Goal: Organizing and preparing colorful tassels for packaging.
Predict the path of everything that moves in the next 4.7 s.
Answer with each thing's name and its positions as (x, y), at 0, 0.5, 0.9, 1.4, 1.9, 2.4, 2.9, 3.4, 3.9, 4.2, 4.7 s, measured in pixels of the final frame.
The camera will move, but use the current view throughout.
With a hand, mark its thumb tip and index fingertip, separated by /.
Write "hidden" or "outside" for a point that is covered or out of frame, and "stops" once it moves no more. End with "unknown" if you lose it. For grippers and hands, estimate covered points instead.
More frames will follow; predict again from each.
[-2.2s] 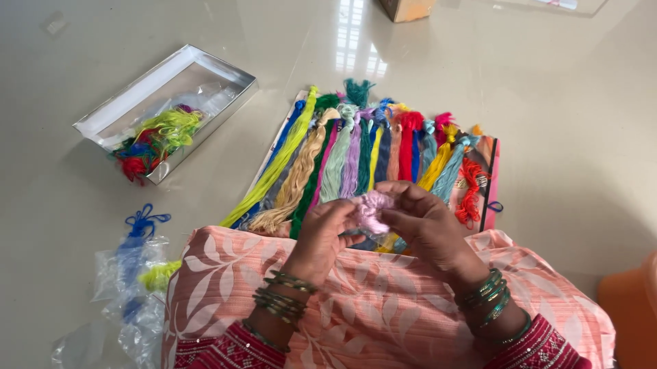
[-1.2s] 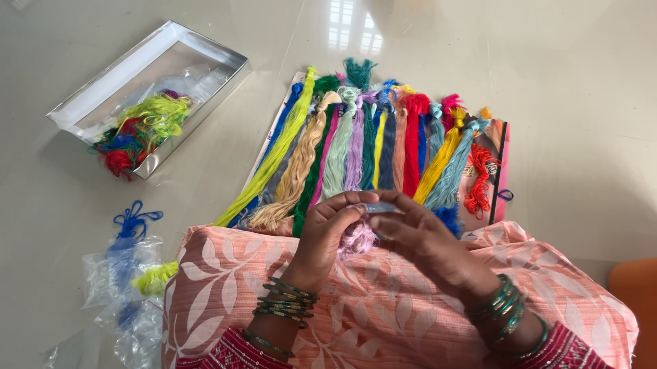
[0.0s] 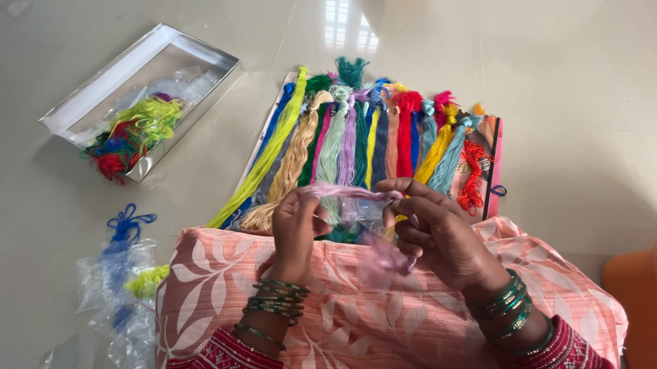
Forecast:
light pink knotted thread skein: (375, 205) (372, 249) (389, 218) (352, 237) (263, 316) (276, 314) (242, 320) (235, 312) (246, 314) stops
left hand: (315, 197)/(323, 192) (358, 211)/(378, 228) (317, 188)/(326, 214) (294, 234)/(299, 251) (176, 320)/(187, 328) (112, 324)/(113, 310) (209, 344)/(207, 336) (214, 340)/(211, 338) (211, 335)/(207, 322) (214, 329)/(210, 317) (217, 332)/(211, 319)
right hand: (399, 205)/(379, 188) (400, 196)/(363, 200) (413, 187)/(377, 197) (406, 211)/(380, 224) (330, 297)/(318, 303) (348, 290)/(350, 274) (219, 352)/(214, 327) (228, 332)/(230, 317) (226, 331)/(228, 317) (227, 331)/(230, 316) (229, 336)/(229, 319)

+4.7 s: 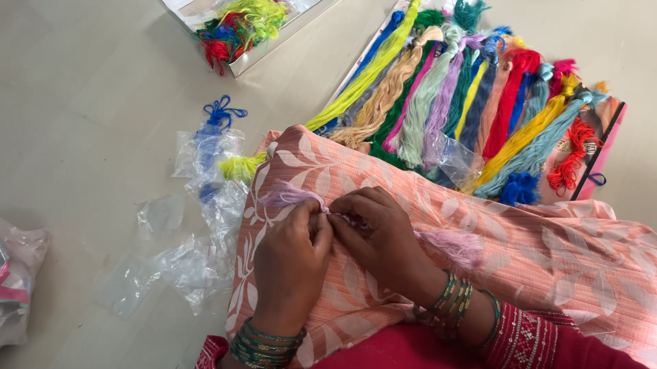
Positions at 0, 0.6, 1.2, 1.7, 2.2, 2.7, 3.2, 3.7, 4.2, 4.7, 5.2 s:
light pink knotted thread skein: (344, 217) (336, 212) (333, 212) (329, 206) (337, 209) (333, 206) (334, 208) (336, 214) (336, 215) (338, 219) (346, 222)
left hand: (325, 217)/(317, 207) (330, 218)/(321, 205) (330, 220)/(324, 218) (332, 220)/(326, 220) (332, 215)/(330, 210) (331, 212)/(327, 213) (323, 206)/(333, 224) (326, 211)/(336, 229) (325, 211)/(336, 226) (327, 214)/(336, 232) (333, 220)/(329, 215)
right hand: (335, 223)/(336, 209) (338, 222)/(338, 208) (344, 222)/(340, 212) (345, 233)/(341, 212) (341, 226)/(344, 208) (340, 221)/(341, 210) (339, 223)/(338, 210) (345, 228)/(345, 219) (342, 234)/(341, 220) (344, 235)/(342, 222) (344, 238)/(351, 229)

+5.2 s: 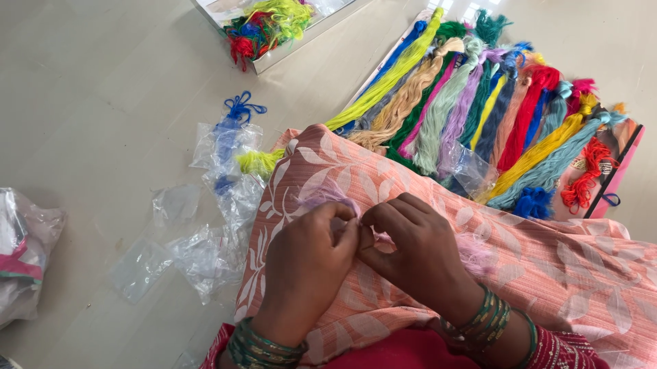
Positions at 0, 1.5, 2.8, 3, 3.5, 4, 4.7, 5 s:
light pink knotted thread skein: (364, 223) (381, 242) (394, 254) (391, 267) (372, 234) (384, 249) (385, 238) (386, 251)
left hand: (355, 220)/(350, 215) (365, 245)/(357, 233) (368, 247)/(360, 251) (368, 250)/(349, 255) (377, 267)/(350, 264) (381, 257)/(368, 255) (389, 256)/(381, 254) (382, 256)/(379, 267)
right hand: (364, 239)/(372, 229) (377, 250)/(383, 241) (380, 256)/(377, 241) (376, 270)/(368, 245) (373, 280)/(378, 259) (386, 262)/(394, 250) (382, 270)/(391, 245) (387, 259)/(397, 249)

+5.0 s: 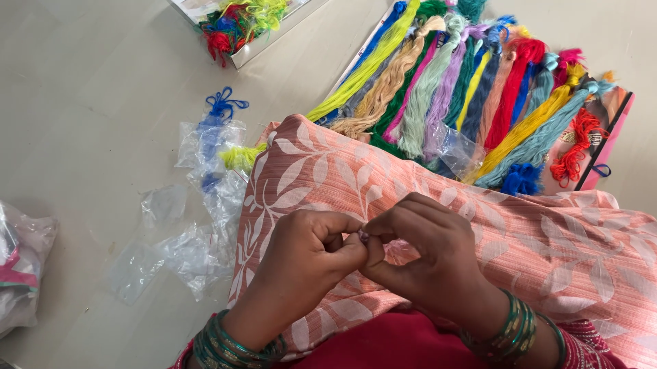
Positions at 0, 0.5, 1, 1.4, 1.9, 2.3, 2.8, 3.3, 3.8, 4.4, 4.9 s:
light pink knotted thread skein: (365, 238) (394, 231) (361, 234) (364, 234) (403, 242) (387, 228) (423, 241) (469, 242) (469, 257) (460, 267) (465, 278)
left hand: (361, 242)/(360, 254) (351, 222)/(360, 225) (361, 239)/(358, 233) (365, 244)/(362, 250) (365, 237)/(362, 247) (380, 233)/(382, 225) (380, 238)/(386, 213) (418, 234)/(417, 216) (414, 250)/(416, 215) (416, 257)/(414, 229) (465, 226)/(449, 213)
right hand: (367, 245)/(374, 235) (376, 234)/(379, 223) (366, 240)/(369, 227) (370, 243)/(377, 230) (387, 236)/(385, 232) (399, 221)/(393, 215) (408, 237)/(407, 220) (449, 235)/(458, 218) (445, 263)/(451, 235) (437, 261)/(452, 250) (456, 242)/(480, 224)

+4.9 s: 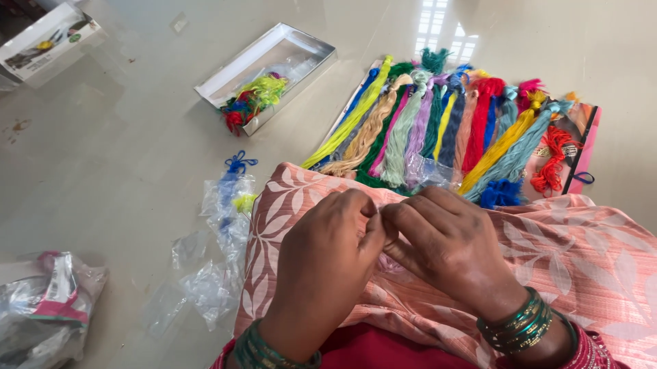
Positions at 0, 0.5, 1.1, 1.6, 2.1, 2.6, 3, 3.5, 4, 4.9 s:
left hand: (379, 220)/(367, 213) (393, 228)/(376, 219) (381, 220)/(369, 227) (367, 223)/(363, 227) (379, 230)/(366, 233) (373, 226)/(362, 231) (378, 228)/(366, 234) (372, 225)/(365, 228) (370, 232)/(361, 237) (373, 234)/(363, 234)
right hand: (385, 237)/(393, 218) (393, 235)/(399, 220) (389, 231)/(394, 223) (382, 235)/(389, 226) (381, 238)/(389, 217) (377, 242)/(380, 224) (382, 240)/(390, 229) (384, 226)/(383, 223) (381, 245)/(380, 230) (382, 244)/(389, 234)

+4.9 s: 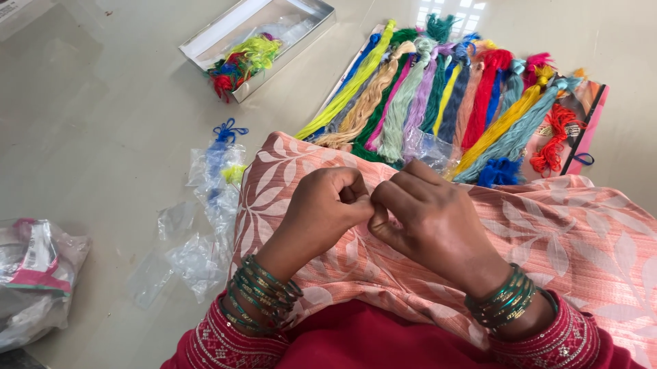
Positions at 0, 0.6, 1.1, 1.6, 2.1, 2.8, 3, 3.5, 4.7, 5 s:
light pink knotted thread skein: (380, 225) (382, 222) (376, 230) (376, 231) (376, 236) (376, 233) (378, 227) (372, 229) (370, 232) (366, 235)
left hand: (370, 204)/(358, 204) (366, 193)/(365, 202) (365, 199)/(352, 197) (365, 204)/(352, 200) (377, 202)/(363, 197) (368, 204)/(361, 206) (371, 208)/(358, 211) (373, 214)/(359, 214) (373, 220)/(356, 220) (368, 218)/(359, 218)
right hand: (379, 214)/(387, 204) (389, 196)/(385, 195) (377, 205)/(372, 184) (377, 212)/(376, 197) (378, 215)/(389, 201) (374, 213)/(376, 198) (371, 229)/(371, 199) (374, 226)/(388, 215) (372, 241)/(381, 216) (371, 231)/(388, 220)

